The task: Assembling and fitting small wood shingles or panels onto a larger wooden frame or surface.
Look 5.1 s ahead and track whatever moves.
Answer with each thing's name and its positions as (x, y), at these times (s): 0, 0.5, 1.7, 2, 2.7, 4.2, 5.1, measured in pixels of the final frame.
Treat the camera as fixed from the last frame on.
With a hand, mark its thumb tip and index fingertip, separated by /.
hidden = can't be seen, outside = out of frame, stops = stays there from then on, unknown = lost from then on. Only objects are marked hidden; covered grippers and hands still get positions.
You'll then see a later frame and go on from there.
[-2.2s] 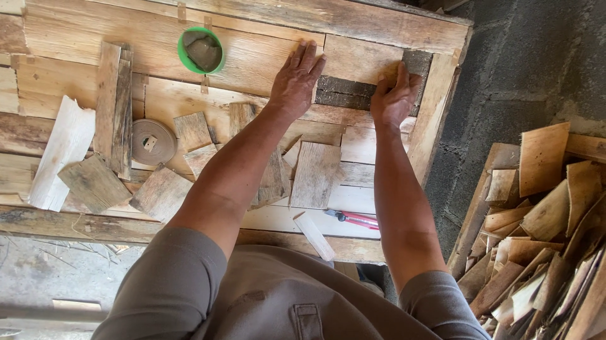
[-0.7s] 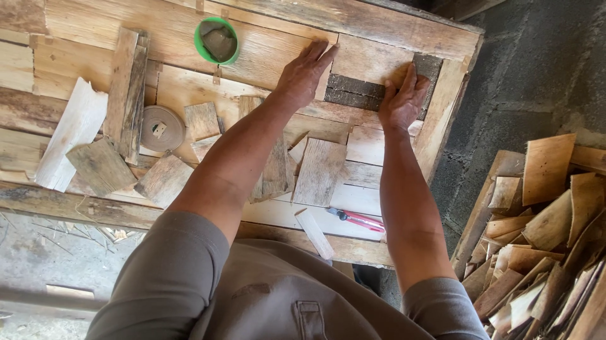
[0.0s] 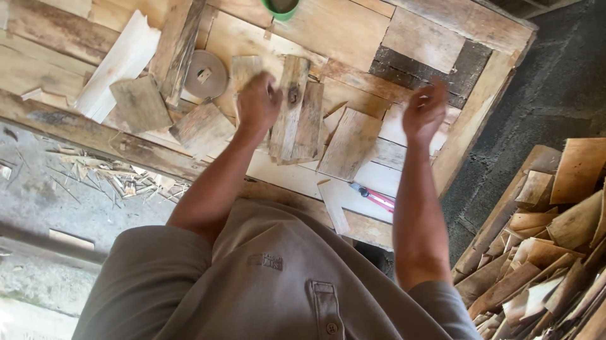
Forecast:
narrow wood strip with dark knot: (289, 107) (297, 96) (422, 51) (429, 99) (363, 150) (359, 142) (359, 142)
pale rectangular wood shingle: (245, 74) (245, 74) (245, 74) (245, 74) (245, 74) (230, 77) (262, 74)
reddish-brown weathered wood shingle: (309, 118) (309, 118) (309, 118) (309, 118) (308, 102) (294, 86) (294, 86)
short mottled wood shingle: (247, 96) (247, 96) (247, 96) (247, 96) (247, 96) (248, 111) hidden
left hand: (282, 90)/(273, 81) (290, 141)/(267, 103) (352, 56)/(367, 36) (318, 43)/(330, 27) (308, 129)/(287, 90) (235, 99)/(228, 92) (245, 80)/(239, 74)
right hand: (422, 90)/(432, 78) (327, 147)/(329, 133) (468, 64)/(477, 62) (481, 83)/(491, 70) (388, 135)/(407, 121) (311, 150)/(330, 129) (322, 117)/(335, 95)

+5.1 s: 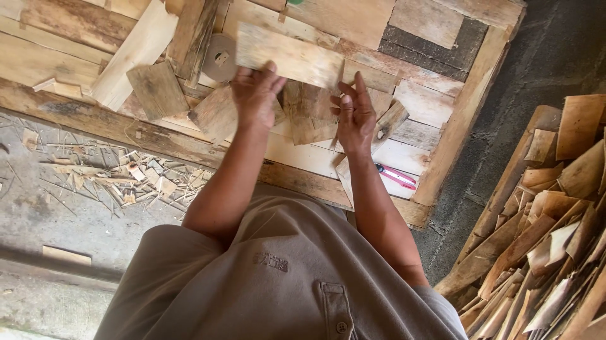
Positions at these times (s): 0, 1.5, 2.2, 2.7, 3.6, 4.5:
pale rectangular wood shingle: (289, 57) (407, 49) (403, 50) stops
left hand: (274, 61)/(267, 57) (349, 51)/(365, 37) stops
right hand: (346, 97)/(358, 75) (439, 56)/(441, 51) stops

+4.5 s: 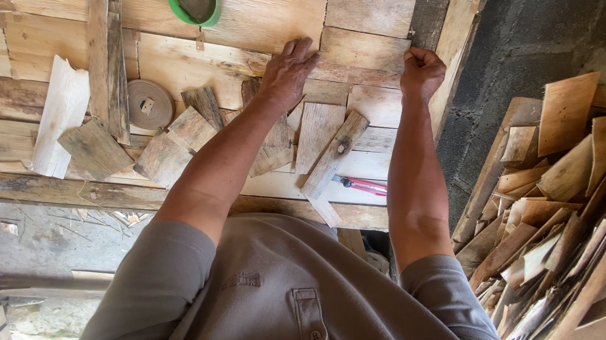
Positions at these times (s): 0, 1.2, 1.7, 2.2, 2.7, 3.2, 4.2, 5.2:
pale rectangular wood shingle: (365, 50) (365, 52) (366, 50) (364, 54) (362, 52) (362, 51) (362, 53) (346, 49)
right hand: (407, 54)/(410, 49) (407, 55)/(410, 51) (408, 55)/(411, 50) (408, 55)/(409, 52) (404, 56)/(406, 53) (404, 54)/(406, 51) (400, 55)/(405, 53) (363, 37)/(363, 9)

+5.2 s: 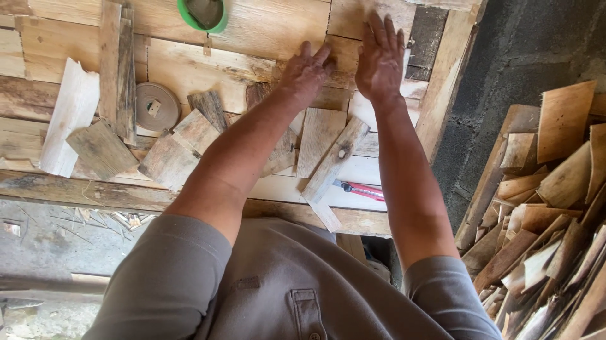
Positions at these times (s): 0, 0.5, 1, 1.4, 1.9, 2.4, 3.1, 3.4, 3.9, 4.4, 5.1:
red utility knife: (362, 190) (362, 190) (362, 190) (362, 190) (370, 197) (436, 101) (458, 66) (465, 97) (424, 157) (384, 149) (385, 138)
pale rectangular wood shingle: (350, 59) (338, 58) (352, 61) (376, 58) (376, 61) (374, 55) (383, 55) (387, 115) (364, 147) (366, 137) (367, 135)
left hand: (300, 77)/(334, 64) (305, 80)/(335, 63) (304, 74)/(335, 61) (314, 61)/(336, 58) (312, 64)/(332, 60) (315, 67)/(330, 56) (325, 70)/(337, 40) (355, 122)/(360, 112) (350, 168)/(345, 160) (349, 168)/(365, 151) (344, 181)/(367, 149)
right hand: (367, 48)/(368, 21) (338, 32)/outside (365, 53)/(374, 23) (370, 191)/(381, 178) (383, 192)/(385, 191) (413, 111)/(414, 119) (425, 66)/(427, 66) (438, 95)/(437, 92) (404, 155)/(405, 158) (374, 158)/(397, 138) (370, 154)/(397, 130)

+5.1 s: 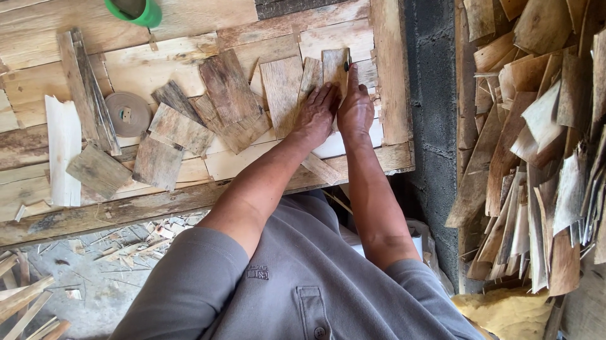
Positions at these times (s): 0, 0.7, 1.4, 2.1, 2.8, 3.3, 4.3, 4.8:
red utility knife: (348, 70) (349, 81) (348, 92) (348, 102) (350, 112) (351, 119) (352, 128) (352, 133)
pale rectangular wood shingle: (334, 77) (335, 74) (338, 71) (338, 70) (339, 69) stops
left hand: (331, 131)/(339, 91) (332, 123)/(340, 88) (337, 122)/(343, 86) (334, 123)/(342, 87) (335, 119)/(343, 86) (335, 119)/(344, 85) (330, 105)/(355, 87) (332, 106)/(355, 86)
right hand: (347, 99)/(359, 63) (353, 111)/(359, 75) (351, 120)/(358, 85) (354, 130)/(359, 97) (354, 137)/(359, 109) (356, 144)/(361, 117) (354, 152)/(360, 127) (353, 158)/(358, 131)

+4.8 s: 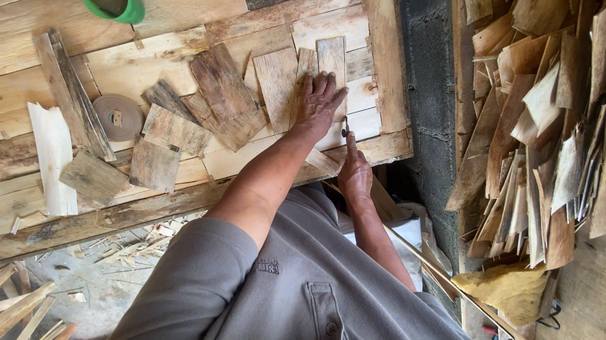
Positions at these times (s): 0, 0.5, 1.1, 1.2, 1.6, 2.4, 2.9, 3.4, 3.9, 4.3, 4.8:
red utility knife: (347, 135) (346, 136) (347, 143) (356, 149) (369, 110) (304, 123) (277, 141) (273, 148) stops
pale rectangular wood shingle: (331, 67) (332, 68) (328, 69) (328, 69) (332, 74) (338, 99) (338, 99) (335, 101) (327, 63) (291, 29) (287, 29)
thin wood sliver: hidden hidden (345, 84) (345, 84) (345, 84) (294, 84) (202, 145) (220, 158) stops
left hand: (325, 108)/(346, 87) (324, 110)/(346, 88) (322, 111)/(345, 90) (320, 110)/(346, 91) (325, 122)/(333, 89) (300, 124)/(301, 122) (215, 170)/(215, 173) (252, 130)/(236, 118) (259, 81)/(252, 58) (258, 78)/(255, 54) (261, 75)/(258, 49)
right hand: (348, 159)/(352, 132) (352, 164)/(354, 133) (353, 169)/(353, 139) (355, 164)/(365, 141) (356, 125)/(378, 109) (307, 136)/(309, 120) (299, 142)/(304, 121) (327, 127)/(354, 106) (340, 96)/(349, 71) (319, 27)/(308, 9) (315, 37)/(299, 15)

